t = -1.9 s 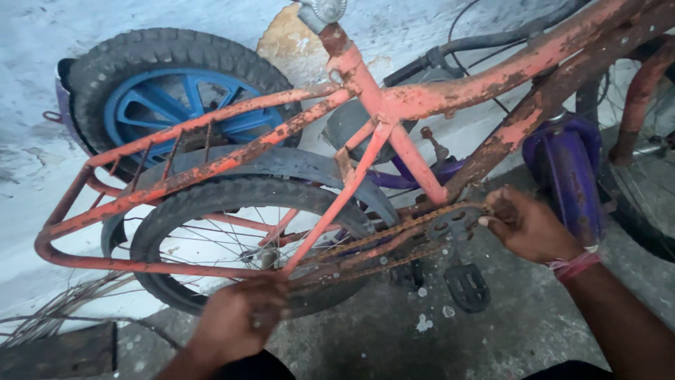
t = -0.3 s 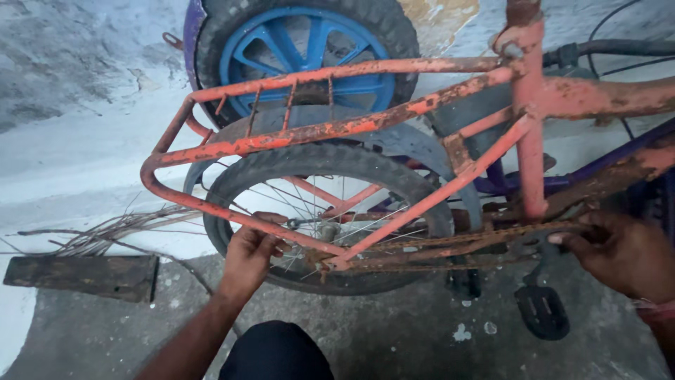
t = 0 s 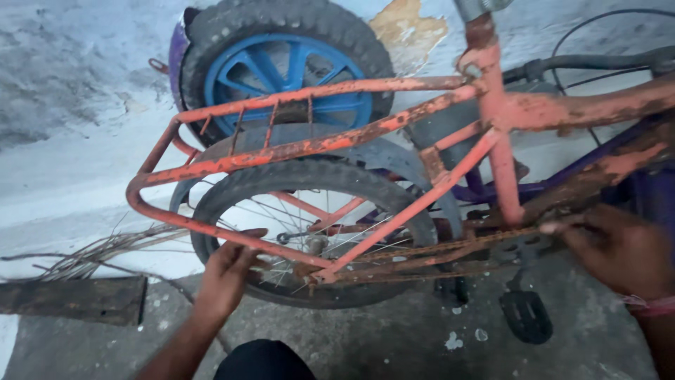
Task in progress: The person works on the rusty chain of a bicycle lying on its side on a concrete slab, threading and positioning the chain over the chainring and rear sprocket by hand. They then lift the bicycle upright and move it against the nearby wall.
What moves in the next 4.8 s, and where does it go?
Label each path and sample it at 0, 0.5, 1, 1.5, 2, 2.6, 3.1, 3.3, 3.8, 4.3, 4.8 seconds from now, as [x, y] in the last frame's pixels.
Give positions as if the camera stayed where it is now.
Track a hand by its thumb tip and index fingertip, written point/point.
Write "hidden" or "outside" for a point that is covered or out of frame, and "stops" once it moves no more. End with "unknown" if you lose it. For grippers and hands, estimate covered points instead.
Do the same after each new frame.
rusty orange bicycle: [502, 158] [502, 158] [504, 153] [516, 151] [534, 148] [535, 122] [534, 119] [537, 116] [532, 130] [535, 126] [543, 136]
rusty bicycle chain: [438, 250] [459, 247] [459, 247] [459, 247] [459, 247] hidden hidden hidden hidden hidden hidden
left hand: [253, 248]/[262, 238] [204, 195]/[173, 157] [257, 176]/[255, 153] [265, 165]/[271, 138] [215, 222]/[238, 134] outside/[61, 167] [60, 181]/[116, 118] [89, 182]/[121, 111] [122, 153]/[111, 122] [132, 160]/[122, 125] [240, 73]/[247, 31]
right hand: [558, 231]/[562, 223] [560, 202]/[578, 179] [581, 131]/[582, 91] [605, 108]/[578, 69] [551, 10]/[561, 2] outside outside outside outside outside outside

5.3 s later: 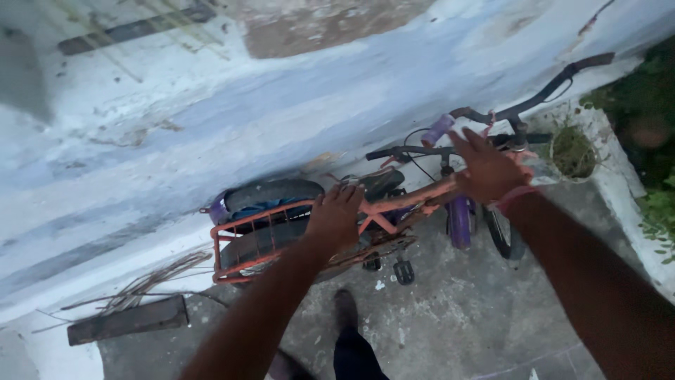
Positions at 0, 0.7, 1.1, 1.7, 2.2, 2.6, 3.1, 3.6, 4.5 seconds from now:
rusty orange bicycle: [384, 220] [397, 215] [391, 211] [389, 210] [394, 207] [394, 206] [390, 209] [389, 208] [373, 217]
left hand: [353, 226]/[361, 186] [356, 241]/[364, 208] [354, 233]/[358, 210] [353, 234]/[353, 212] [352, 232]/[359, 209] [354, 234]/[356, 199] [360, 238]/[356, 217] [358, 239]/[357, 214] [302, 247]/[301, 216]
right hand: [454, 175]/[450, 128] [443, 185]/[433, 132] [546, 149]/[556, 104] [480, 197]/[487, 166] [475, 196]/[494, 156] [479, 190]/[494, 153] [477, 192]/[481, 153] [396, 203]/[406, 169] [364, 215]/[366, 181]

